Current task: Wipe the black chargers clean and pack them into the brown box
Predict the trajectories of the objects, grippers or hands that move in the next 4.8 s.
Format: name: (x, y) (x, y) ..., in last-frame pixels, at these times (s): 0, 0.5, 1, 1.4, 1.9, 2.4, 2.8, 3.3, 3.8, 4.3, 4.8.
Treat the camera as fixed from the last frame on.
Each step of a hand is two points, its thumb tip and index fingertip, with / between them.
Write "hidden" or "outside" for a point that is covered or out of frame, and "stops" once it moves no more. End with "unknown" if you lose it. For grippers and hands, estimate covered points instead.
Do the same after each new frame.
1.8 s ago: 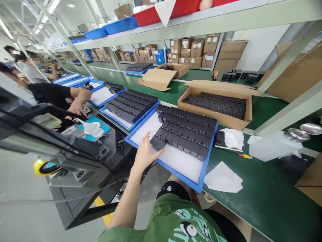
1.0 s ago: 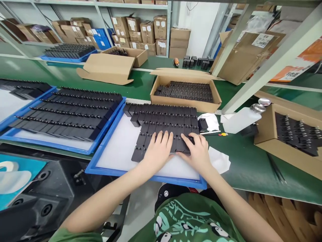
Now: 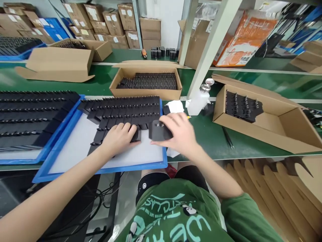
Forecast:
group of three black chargers: (128, 134) (126, 135) (164, 155) (184, 152) (182, 152) (180, 149) (179, 149) (183, 148) stops
group of three black chargers: (164, 130) (213, 147) (188, 128) (209, 150) stops
white wiping cloth: (173, 152) (173, 152) (173, 152) (173, 152) (173, 152) (172, 124) (203, 113) (202, 86) (206, 86) (226, 80) (219, 91)
plastic dispenser bottle with metal cap: (199, 100) (199, 100) (199, 100) (199, 100) (199, 100) (199, 100) (199, 100) (199, 100) (197, 102) (206, 95) (194, 91)
left hand: (138, 140)/(133, 131) (140, 140)/(134, 128) (183, 159)/(172, 143) (193, 158)/(192, 140) (185, 155)/(185, 138) (189, 159)/(182, 134) (184, 152)/(180, 135) (197, 112)/(193, 98) (205, 108)/(198, 97) (205, 102)/(201, 95) (201, 96)/(200, 89)
right hand: (150, 143)/(158, 120) (204, 154)/(209, 141) (182, 137)/(185, 123) (199, 157)/(204, 143) (226, 148)/(223, 131) (179, 127)/(178, 129) (208, 106)/(213, 111) (205, 91)/(204, 83) (205, 90)/(203, 86) (226, 81)/(215, 91) (222, 84)/(214, 97)

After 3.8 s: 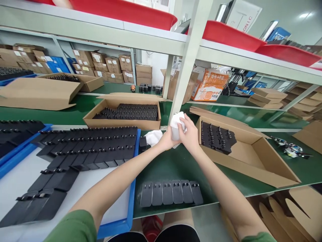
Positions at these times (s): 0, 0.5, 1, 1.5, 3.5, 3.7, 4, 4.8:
white wiping cloth: (178, 120) (191, 115) (189, 124) (177, 119) (139, 211) (191, 201) (196, 198) (196, 193)
plastic dispenser bottle with metal cap: (176, 133) (182, 127) (171, 124) (175, 131) (176, 129) stops
left hand: (184, 140)/(176, 128) (182, 133)/(179, 126) (178, 128)/(176, 122) (179, 137)/(173, 126) (147, 199)/(153, 171) (151, 203)/(154, 171) (151, 203)/(154, 171) (158, 205)/(161, 178)
right hand: (179, 123)/(178, 119) (195, 116)/(189, 124) (193, 118)/(189, 129) (183, 121)/(186, 129) (155, 219)/(143, 220) (198, 201)/(189, 192) (198, 208)/(194, 185) (203, 206)/(194, 182)

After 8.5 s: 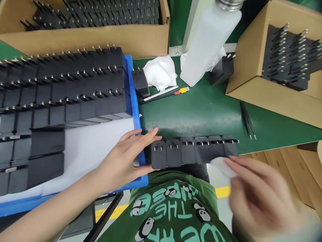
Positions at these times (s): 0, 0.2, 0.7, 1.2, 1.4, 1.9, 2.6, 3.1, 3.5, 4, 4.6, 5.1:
white wiping cloth: hidden (179, 166) (188, 176) (180, 169) (178, 175) (180, 170) (243, 194) (217, 166) (183, 158) (187, 175) (180, 161) (186, 179)
left hand: (155, 160)/(159, 130) (157, 163)/(159, 131) (158, 165)/(159, 132) (157, 165)/(159, 132) (157, 164)/(158, 132) (173, 163)/(178, 139) (178, 169)/(175, 136) (177, 161)/(171, 141) (177, 161)/(172, 140) (178, 161)/(172, 140) (172, 157)/(172, 140) (177, 160)/(171, 140)

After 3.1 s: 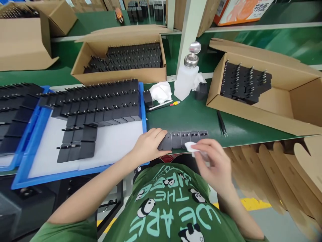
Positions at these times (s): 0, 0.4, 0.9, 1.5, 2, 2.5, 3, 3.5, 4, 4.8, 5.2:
group of three black chargers: (167, 141) (168, 142) (167, 143) (170, 142) (167, 142) (168, 142) (168, 142) (163, 142) (164, 148) (157, 151) (158, 148)
white wiping cloth: (192, 147) (173, 146) (174, 154) (171, 147) (174, 158) (172, 150) (171, 151) (211, 144) (183, 159) (198, 123) (198, 123)
left hand: (170, 150)/(166, 136) (170, 150)/(166, 136) (170, 149)/(166, 135) (167, 147)/(166, 135) (170, 149)/(166, 135) (169, 148)/(166, 135) (169, 148)/(166, 135) (169, 150)/(165, 135) (169, 151)/(169, 137) (163, 151)/(161, 137) (166, 149)/(164, 133)
right hand: (198, 152)/(192, 148) (177, 151)/(170, 148) (186, 154)/(176, 154) (178, 152)/(170, 148) (186, 156)/(176, 156) (178, 150)/(170, 149) (178, 153)/(168, 153) (215, 143)/(214, 141) (177, 155)/(183, 155) (221, 117)/(220, 117) (227, 122)/(227, 118)

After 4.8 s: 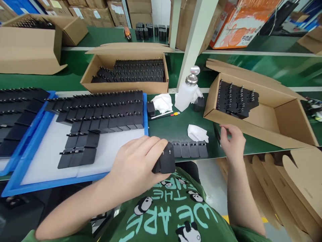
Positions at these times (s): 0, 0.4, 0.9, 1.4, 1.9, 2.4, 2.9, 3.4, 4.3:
group of three black chargers: (162, 158) (164, 156) (170, 158) (171, 159) (173, 162) (173, 161) (174, 161) (173, 162) (159, 150)
black tweezers: (218, 135) (225, 136) (249, 166) (258, 189) (251, 196) (250, 192) (249, 192) (249, 192) (282, 155)
left hand: (167, 159)/(167, 146) (170, 157)/(170, 142) (173, 159)/(174, 145) (171, 159)/(173, 144) (174, 161)/(174, 148) (175, 160)/(175, 147) (175, 160)/(175, 148) (175, 160)/(175, 148) (167, 155)/(160, 142)
right hand: (218, 129)/(217, 128) (223, 133)/(223, 130) (274, 166)/(276, 168) (217, 189)/(228, 180) (208, 184)/(217, 186) (207, 182)/(215, 180) (207, 182)/(214, 180) (206, 183)/(213, 181) (274, 151)/(272, 151)

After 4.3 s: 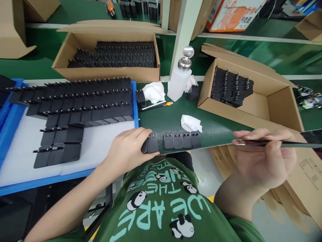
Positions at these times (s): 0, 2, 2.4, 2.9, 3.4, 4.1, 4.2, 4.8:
group of three black chargers: (149, 143) (128, 145) (160, 138) stops
group of three black chargers: (187, 140) (187, 140) (187, 140) (198, 137) (197, 136) (192, 136) (190, 136) (193, 135)
white wiping cloth: (191, 124) (146, 133) (245, 131) (265, 143) (227, 141) (217, 139) (215, 141) (209, 155)
black tweezers: (277, 143) (210, 129) stops
left hand: (158, 148)/(151, 134) (107, 131)/(144, 129) (168, 142)/(165, 125) (204, 148)/(201, 124) (199, 147)/(197, 128) (201, 141)/(193, 127) (199, 141)/(193, 127) (181, 109)/(192, 123)
right hand: (268, 139)/(265, 139) (156, 144)/(143, 145) (245, 133)/(244, 123) (258, 145)/(266, 139) (225, 143)/(217, 136) (216, 139)/(208, 133) (213, 142)/(204, 137) (212, 170)/(198, 164)

